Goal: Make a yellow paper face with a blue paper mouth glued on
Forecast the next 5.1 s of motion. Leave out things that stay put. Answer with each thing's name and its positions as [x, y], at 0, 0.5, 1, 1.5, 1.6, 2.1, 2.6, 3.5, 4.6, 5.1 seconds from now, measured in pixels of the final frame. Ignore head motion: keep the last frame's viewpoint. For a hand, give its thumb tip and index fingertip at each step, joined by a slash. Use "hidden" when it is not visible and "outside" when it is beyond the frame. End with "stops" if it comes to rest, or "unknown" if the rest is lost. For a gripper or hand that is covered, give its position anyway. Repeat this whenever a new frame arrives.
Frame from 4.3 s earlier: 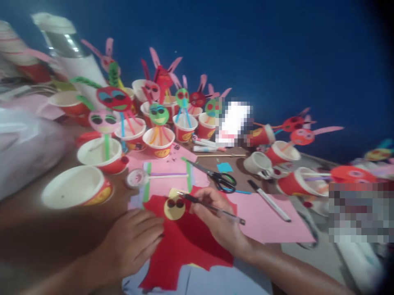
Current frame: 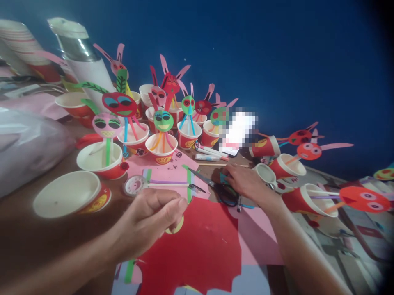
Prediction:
small blue paper piece: [210, 185] [197, 191] [185, 198] [182, 196] [181, 195] [167, 183] [169, 185] [171, 173] [171, 179] [171, 180]
black-handled scissors: [214, 185] [214, 185] [214, 185] [214, 185] [214, 185] [214, 185] [213, 185] [200, 195] [194, 202] [193, 202]
left hand: [185, 201]/[173, 235] [202, 199]/[196, 186] [184, 192]/[179, 196] [182, 194]/[180, 199] [183, 194]/[183, 199] [174, 180]/[171, 187] [174, 182]/[172, 188] [177, 169]/[172, 177] [176, 174]/[176, 178] [175, 176]/[175, 182]
right hand: [228, 176]/[226, 176] [201, 184]/[206, 186] [190, 192]/[194, 193] [188, 194]/[192, 195] [186, 195]/[191, 197] [219, 176]/[218, 181] [227, 192]/[218, 185] [193, 225]/[190, 195] [184, 217]/[178, 214] [185, 220]/[179, 214]

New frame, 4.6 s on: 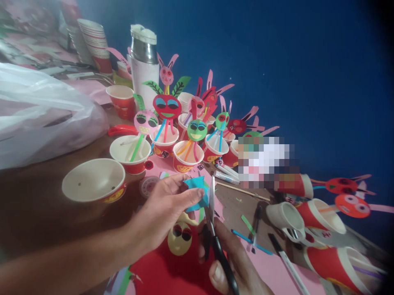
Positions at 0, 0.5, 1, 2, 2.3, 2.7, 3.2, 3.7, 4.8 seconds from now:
small blue paper piece: [196, 193] [196, 193] [195, 193] [195, 192] [194, 192] [194, 193] [194, 192] [208, 227] [211, 219]
black-handled scissors: [212, 225] [211, 225] [211, 226] [210, 229] [210, 230] [210, 230] [212, 227] [248, 218] [239, 218]
left hand: [208, 191]/[205, 194] [205, 192]/[203, 198] [206, 193]/[204, 195] [204, 191]/[203, 196] [204, 189]/[203, 196] [203, 190]/[201, 197] [203, 189]/[200, 196] [219, 243]/[216, 237] [210, 232]/[207, 231]
right hand: [207, 245]/[195, 235] [209, 248]/[195, 236] [210, 266]/[196, 237] [206, 263]/[196, 247] [205, 264]/[196, 243] [202, 263]/[196, 243] [203, 257]/[201, 243] [221, 243]/[228, 214] [211, 236]/[224, 219]

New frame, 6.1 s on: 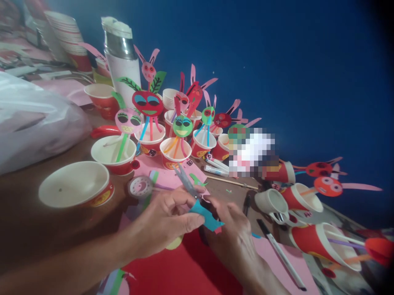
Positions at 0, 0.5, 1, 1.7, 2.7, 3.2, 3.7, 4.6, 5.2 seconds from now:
small blue paper piece: [205, 216] [195, 194] [196, 196] [196, 195] [196, 197] [195, 195] [199, 203] [191, 199] [181, 188]
black-handled scissors: [198, 199] [192, 210] [193, 213] [193, 213] [193, 213] [184, 215] [187, 214] [219, 197] [208, 205]
left hand: [206, 216]/[205, 219] [196, 197]/[195, 201] [196, 199]/[196, 207] [195, 198]/[193, 206] [199, 201]/[196, 207] [197, 200]/[195, 203] [201, 208]/[198, 212] [194, 201]/[194, 206] [184, 193]/[183, 196]
right hand: [207, 220]/[202, 201] [227, 235]/[219, 226] [254, 153]/[269, 152] [259, 155]/[263, 153] [218, 212]/[216, 212] [192, 229]/[199, 217] [196, 227]/[193, 220] [220, 216]/[207, 196] [207, 225]/[200, 213]

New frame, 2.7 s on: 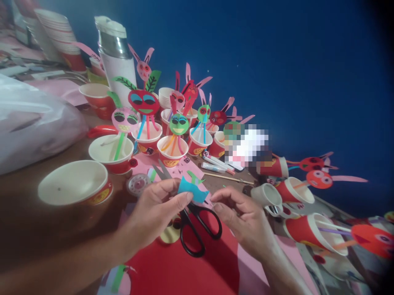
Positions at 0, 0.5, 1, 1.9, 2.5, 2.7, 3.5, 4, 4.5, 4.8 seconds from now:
small blue paper piece: [193, 191] [192, 190] [195, 197] [187, 193] [178, 183] [176, 182] [173, 180] stops
black-handled scissors: [187, 209] [182, 209] [185, 209] [214, 191] [204, 199] [198, 205] [189, 210] stops
left hand: [195, 194]/[193, 200] [193, 194]/[192, 197] [197, 201]/[194, 206] [191, 195]/[191, 200] [181, 188]/[180, 191] [179, 186]/[178, 187] stops
right hand: [213, 205]/[212, 205] [189, 222]/[196, 211] [193, 221]/[191, 214] [215, 208]/[204, 191] [203, 217]/[197, 207] [196, 225]/[193, 215] [187, 238]/[188, 222] stops

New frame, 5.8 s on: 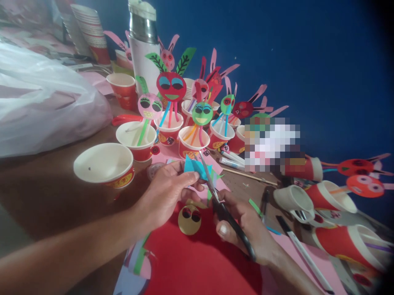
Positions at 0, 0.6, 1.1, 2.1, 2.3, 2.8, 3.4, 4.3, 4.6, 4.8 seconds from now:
small blue paper piece: [197, 169] [197, 169] [196, 168] [196, 168] [196, 168] [196, 169] [195, 168] [216, 202] [218, 220] [221, 226]
black-handled scissors: [217, 201] [217, 200] [217, 198] [214, 198] [214, 198] [214, 198] [219, 192] [247, 190] [245, 196] [244, 206]
left hand: [204, 174]/[202, 175] [203, 174]/[202, 176] [202, 174]/[201, 175] [201, 174]/[202, 175] [200, 174]/[201, 176] [202, 174]/[202, 175] [200, 175]/[199, 176] [213, 188]/[222, 208] [226, 215]/[224, 215] [227, 219]/[226, 216]
right hand: [215, 231]/[217, 215] [219, 225]/[220, 215] [219, 226]/[215, 214] [214, 227]/[215, 215] [213, 227]/[215, 215] [211, 225]/[215, 215] [214, 213]/[216, 205] [222, 216]/[231, 191] [222, 225]/[230, 198] [222, 229]/[227, 197]

